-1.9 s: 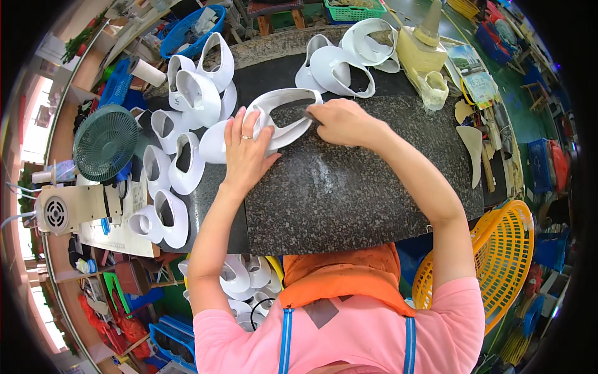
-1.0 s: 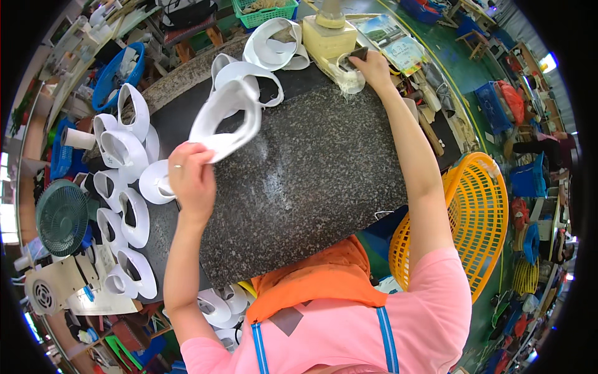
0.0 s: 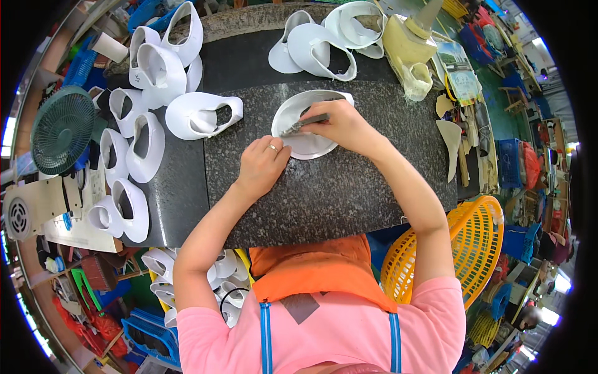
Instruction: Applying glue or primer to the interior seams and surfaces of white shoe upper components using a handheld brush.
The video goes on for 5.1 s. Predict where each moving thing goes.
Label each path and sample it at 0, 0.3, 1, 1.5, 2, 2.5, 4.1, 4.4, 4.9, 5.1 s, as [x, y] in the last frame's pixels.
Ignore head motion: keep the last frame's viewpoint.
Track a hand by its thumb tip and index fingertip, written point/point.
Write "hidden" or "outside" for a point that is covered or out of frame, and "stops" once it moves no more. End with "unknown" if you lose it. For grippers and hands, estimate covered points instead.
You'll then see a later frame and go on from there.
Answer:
dark-handled glue brush: [306, 122] [306, 109] [314, 127] [440, 74] [368, 115] [320, 129] [312, 154] [354, 133] [444, 88] [427, 68]
white shoe upper: [306, 124] [305, 128] [307, 126] [298, 94] [280, 122] [276, 98] [281, 125] [268, 86] [241, 59] [241, 59]
left hand: [284, 159]/[287, 150] [285, 161]/[287, 152] [287, 154]/[291, 146] [260, 116]/[261, 114] [251, 124]/[250, 115] [263, 70]/[265, 65] [255, 144]/[257, 127] [242, 99]/[243, 79] [208, 75]/[204, 73] [224, 126]/[213, 99]
right hand: [307, 131]/[303, 123] [307, 120]/[307, 112] [323, 132]/[308, 119] [431, 72]/[437, 77] [361, 115]/[356, 107] [310, 135]/[302, 125] [310, 155]/[304, 140] [357, 147]/[345, 130] [430, 83]/[437, 78] [425, 67]/[429, 70]

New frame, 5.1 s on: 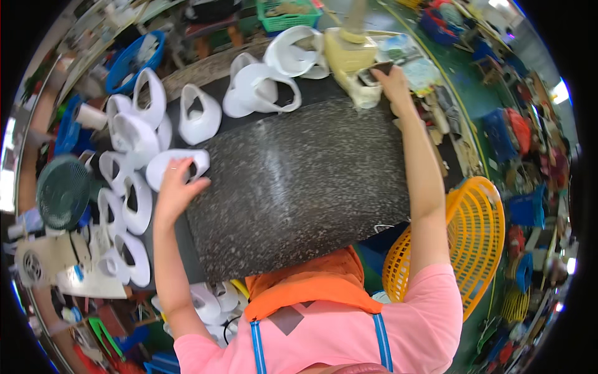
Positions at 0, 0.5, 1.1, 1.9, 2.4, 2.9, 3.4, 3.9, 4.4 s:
dark-handled glue brush: [376, 72] [393, 74] [401, 60] [369, 87] [369, 87] [369, 87] [369, 87] [381, 77] [303, 138]
white shoe upper: [178, 167] [182, 202] [204, 228] [281, 259] [277, 222] [276, 213] [187, 199] [269, 153] [256, 168]
left hand: [200, 173]/[187, 150] [172, 178]/[168, 160] [164, 210]/[165, 190] [262, 226]/[274, 215] [260, 231]/[244, 208] [286, 241]/[282, 226] [194, 219]/[189, 213] [256, 171]/[258, 168] [253, 195]/[255, 184]
right hand: [378, 70]/[385, 72] [388, 72]/[391, 68] [402, 55]/[397, 53] [302, 214]/[298, 210] [312, 154]/[303, 153] [322, 139]/[314, 139] [303, 123]/[296, 119] [380, 72]/[384, 75] [326, 130]/[322, 117]

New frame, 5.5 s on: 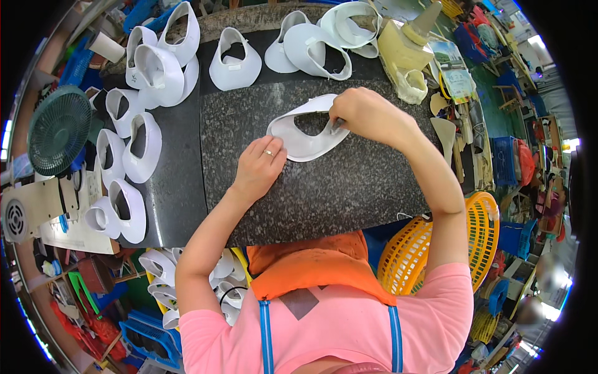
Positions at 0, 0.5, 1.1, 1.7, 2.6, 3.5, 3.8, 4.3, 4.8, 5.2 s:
dark-handled glue brush: [337, 123] [322, 114] [420, 80] [337, 132] [323, 94] [439, 83] [324, 110] [295, 137] [381, 123] [389, 130]
white shoe upper: [306, 129] [305, 123] [287, 111] [297, 119] [274, 100] [281, 105] [278, 111] [260, 108] [127, 68] [103, 77]
left hand: [280, 159]/[282, 151] [278, 154]/[284, 148] [240, 128]/[242, 123] [264, 114]/[262, 106] [264, 68]/[267, 66] [247, 124]/[244, 107] [248, 130]/[248, 117] [232, 130]/[230, 119] [117, 112]/[109, 102] [107, 102]/[105, 96]
right hand: [341, 127]/[333, 120] [327, 123]/[318, 108] [417, 78]/[420, 78] [322, 139]/[315, 128] [309, 115]/[304, 105] [429, 79]/[429, 74] [312, 104]/[305, 95] [302, 149]/[290, 142] [378, 122]/[376, 108] [389, 130]/[388, 118]

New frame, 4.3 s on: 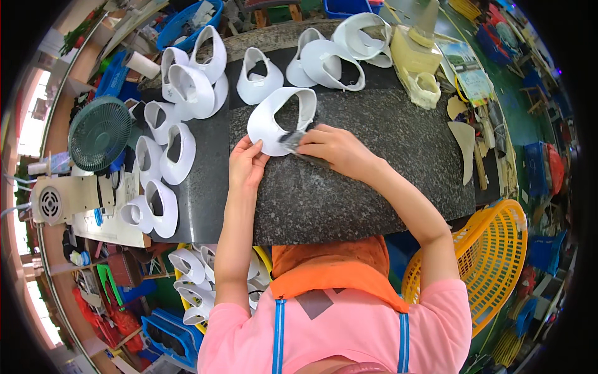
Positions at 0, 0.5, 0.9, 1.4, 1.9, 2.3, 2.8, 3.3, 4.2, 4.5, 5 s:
dark-handled glue brush: [299, 140] [386, 123] [400, 131] [394, 130] [399, 136] [423, 137] [419, 138] [379, 123] [427, 101] [432, 84] [373, 102]
white shoe upper: [281, 120] [163, 86] [142, 92] [142, 92] [161, 103] stops
white shoe upper: [332, 65] [332, 65] [332, 65] [332, 65] [332, 65] [332, 65] [328, 54] [335, 115] [314, 89] [330, 102] [315, 117]
left hand: [258, 140]/[257, 131] [155, 122]/[148, 113] [146, 114]/[144, 108] [145, 113]/[145, 106] [158, 125]/[152, 125] [222, 87]/[223, 72] [323, 55]/[325, 50] [302, 85]/[277, 60] [287, 91]/[296, 80] [305, 130]/[312, 123] [303, 148]/[306, 138]
right hand: [318, 156]/[306, 149] [388, 127]/[384, 113] [401, 134]/[399, 123] [398, 135]/[395, 124] [400, 142]/[400, 125] [426, 135]/[423, 128] [419, 126]/[410, 111] [358, 105]/[364, 118] [435, 79]/[423, 85] [429, 84]/[434, 83] [374, 99]/[373, 94]

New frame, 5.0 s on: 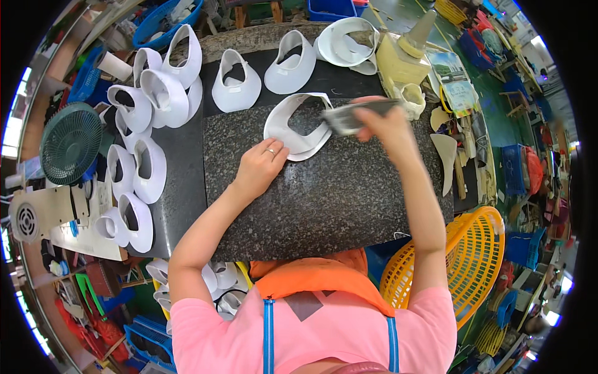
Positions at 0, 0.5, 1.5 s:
dark-handled glue brush: [360, 114] [293, 123] [312, 116]
right hand: [361, 112]/[360, 105] [294, 131]/[292, 122] [317, 127]/[315, 119]

